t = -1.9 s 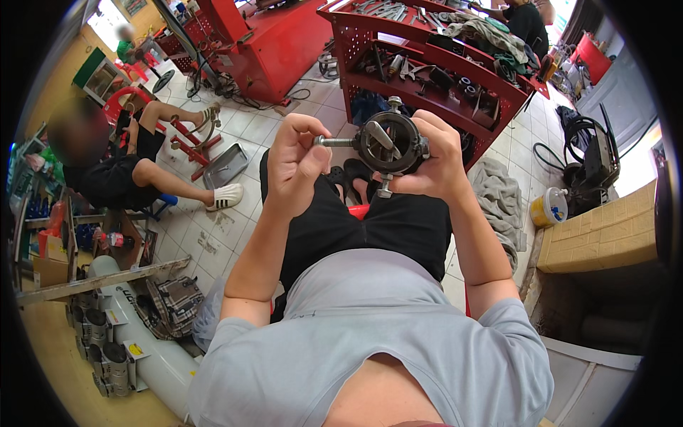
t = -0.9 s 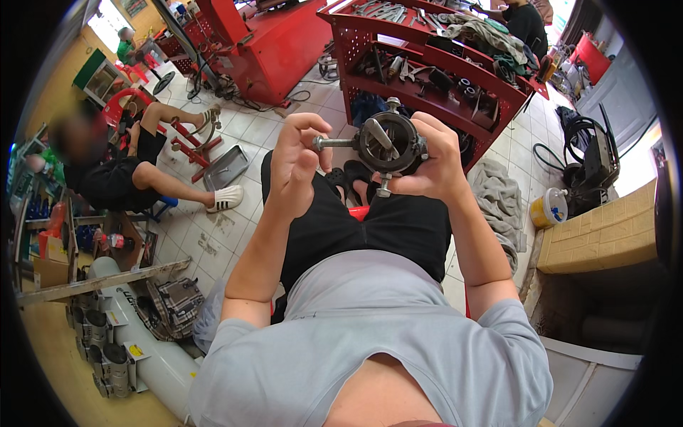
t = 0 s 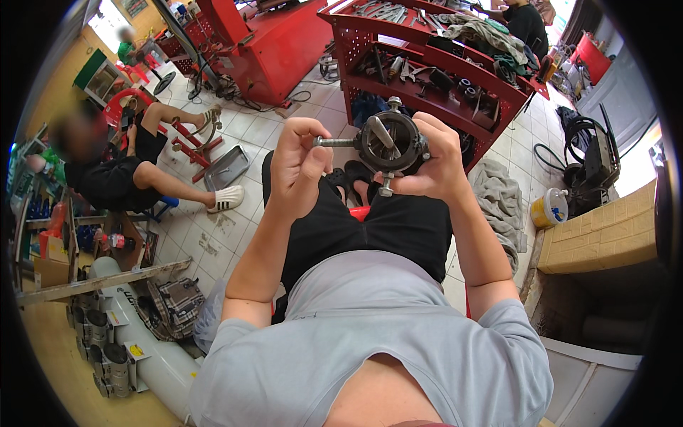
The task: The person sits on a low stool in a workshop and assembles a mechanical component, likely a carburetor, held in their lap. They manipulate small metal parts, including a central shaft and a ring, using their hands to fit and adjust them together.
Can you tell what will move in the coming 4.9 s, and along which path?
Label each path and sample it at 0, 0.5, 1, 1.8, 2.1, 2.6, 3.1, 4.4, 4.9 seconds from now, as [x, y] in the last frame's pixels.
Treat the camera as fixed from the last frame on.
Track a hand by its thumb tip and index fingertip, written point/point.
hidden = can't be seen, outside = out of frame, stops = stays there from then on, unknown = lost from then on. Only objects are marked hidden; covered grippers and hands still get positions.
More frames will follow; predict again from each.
metal ring assembly with central shaft: [391, 142] [393, 143] [411, 141] [418, 136] [416, 137] [402, 137] [382, 145] [372, 135] [350, 148]
long steel bolt: [336, 142] [337, 144] [350, 143] [358, 139] [353, 139] [344, 140] [330, 148] hidden hidden
left hand: [314, 149]/[325, 136] [318, 151]/[325, 140] [345, 152]/[334, 133] [338, 144]/[338, 135] [333, 149]/[338, 125] [323, 140]/[330, 139] [296, 138]/[323, 134] [338, 137]/[355, 141] [346, 146]/[362, 144]
right hand: [384, 176]/[393, 136] [385, 175]/[393, 135] [393, 176]/[403, 137] [393, 175]/[401, 132] [393, 173]/[399, 131] [393, 174]/[397, 136] [382, 178]/[390, 138] [373, 178]/[385, 145] [345, 179]/[358, 164]

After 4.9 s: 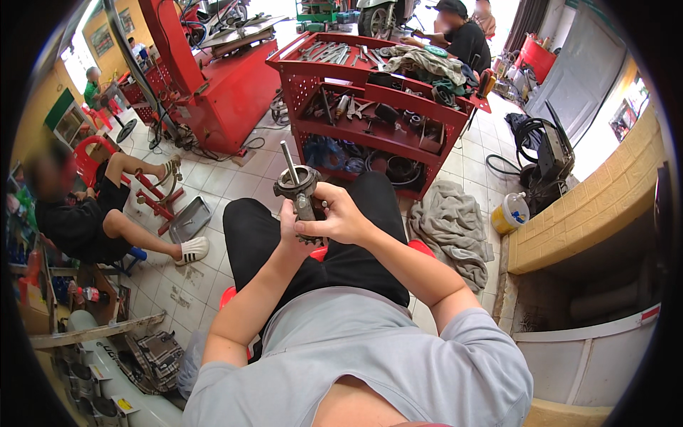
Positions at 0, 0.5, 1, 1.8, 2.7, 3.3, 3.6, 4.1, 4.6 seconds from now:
metal ring assembly with central shaft: [300, 194] [293, 200] [298, 186] [327, 136] [342, 166] stops
large rectangular metal tray: hidden hidden hidden hidden [317, 160] [324, 170] [326, 175] [325, 179] [308, 195]
left hand: [298, 193]/[312, 189] [303, 203]/[316, 201] [303, 197]/[318, 190] [320, 164]/[326, 160] [344, 227]/[345, 226] [332, 224]/[332, 224] [324, 223]/[324, 223] [315, 227]/[311, 230] [279, 226]/[277, 229]
right hand: [297, 225]/[309, 209] [293, 232]/[309, 212] [294, 216]/[303, 202] [321, 149]/[325, 150] [332, 179]/[339, 173] [328, 182]/[337, 177] [328, 181]/[336, 176] [326, 179]/[334, 174] [326, 178]/[333, 171]

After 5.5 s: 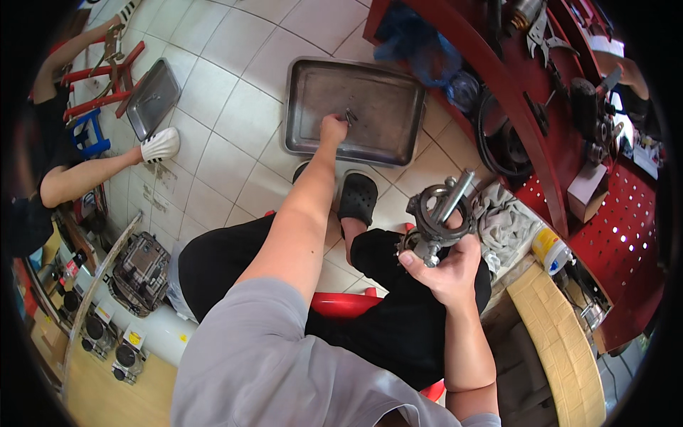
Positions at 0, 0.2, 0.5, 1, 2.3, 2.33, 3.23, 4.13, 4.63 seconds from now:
metal ring assembly with central shaft: [438, 221] [431, 202] [406, 175] [378, 273] outside stops
long steel bolt: [349, 115] [362, 111] [362, 111] hidden hidden hidden hidden hidden hidden
left hand: [345, 122]/[339, 118] [342, 116]/[338, 114] [359, 105]/[359, 107] [357, 289]/[374, 266] outside outside outside outside outside
right hand: [401, 258]/[422, 222] [399, 237]/[421, 212] [382, 211]/[400, 202] [369, 290]/[410, 282] outside outside outside outside outside

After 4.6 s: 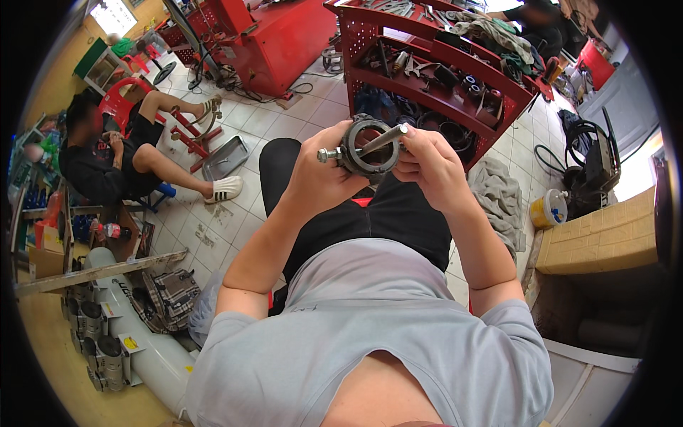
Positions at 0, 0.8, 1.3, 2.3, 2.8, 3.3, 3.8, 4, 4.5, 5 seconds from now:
metal ring assembly with central shaft: [370, 148] [362, 137] [328, 121] [383, 131] [380, 135] [389, 123] [373, 128] [376, 134] [396, 132] [392, 138]
left hand: [386, 167]/[369, 143] [384, 165]/[373, 135] [350, 113]/[350, 109] [351, 143]/[344, 127] [337, 130]/[334, 151] [365, 147]/[345, 95] [374, 145]/[357, 99] [379, 149]/[365, 102] [364, 149]/[351, 104] [362, 131]/[359, 118]
right hand: [409, 124]/[406, 160] [389, 151]/[391, 128] [376, 155]/[378, 157] [371, 166]/[373, 135] [370, 161]/[376, 126] [371, 161]/[373, 137] [360, 180]/[372, 102] [361, 180]/[361, 111] [368, 162]/[368, 133] [366, 154]/[366, 141]

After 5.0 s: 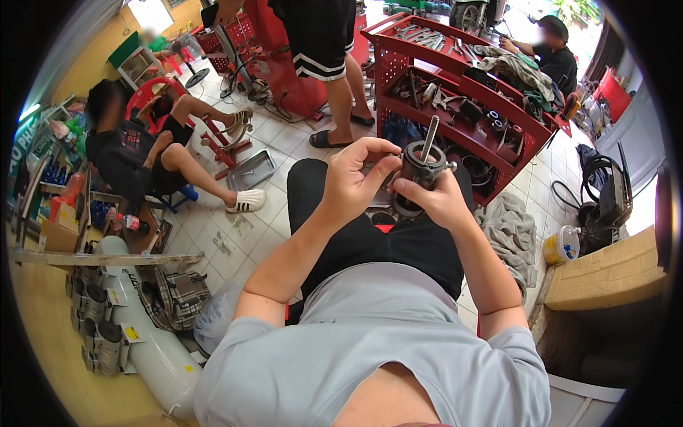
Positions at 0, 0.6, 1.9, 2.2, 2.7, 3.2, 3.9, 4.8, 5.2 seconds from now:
metal ring assembly with central shaft: [419, 171] [426, 163] [426, 163] [426, 165] [424, 164] [425, 164] [427, 164] [432, 165] [435, 165]
right hand: [395, 184]/[396, 172] [409, 173]/[408, 150] [415, 171]/[409, 154] [415, 173]/[410, 154] [413, 174]/[408, 157] [413, 171]/[409, 156] [415, 172]/[411, 156] [421, 173]/[419, 156] [426, 173]/[422, 154]

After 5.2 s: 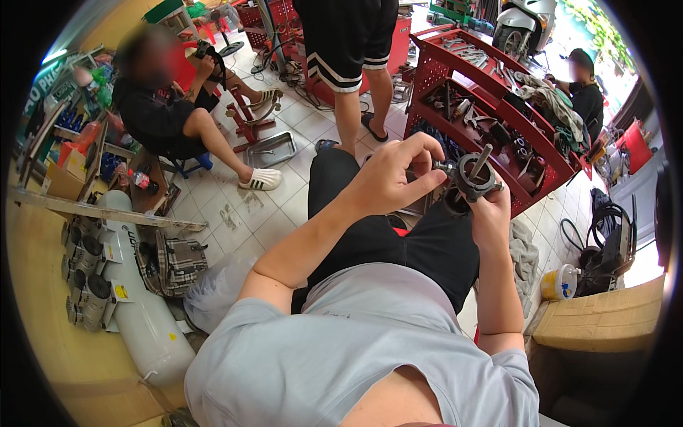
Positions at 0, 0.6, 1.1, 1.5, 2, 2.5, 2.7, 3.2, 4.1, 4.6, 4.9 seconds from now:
metal ring assembly with central shaft: [471, 179] [475, 179] [467, 179] [469, 179] [463, 178] [462, 178] [463, 176] [457, 177] stops
left hand: [446, 171]/[435, 166] [441, 174]/[434, 163] [436, 167]/[430, 169] [441, 161]/[428, 172] [428, 162]/[422, 168] [428, 160]/[427, 158] [426, 161]/[417, 170] [423, 159]/[414, 169] [422, 162]/[418, 154] [429, 161]/[422, 158] [421, 163]/[414, 163]
right hand: [461, 186]/[460, 167] [464, 185]/[464, 165] [455, 186]/[456, 165] [457, 183]/[454, 166] [453, 185]/[450, 166] [452, 183]/[450, 163] [452, 182]/[450, 163] [448, 186]/[445, 166] [449, 181]/[447, 161] stops

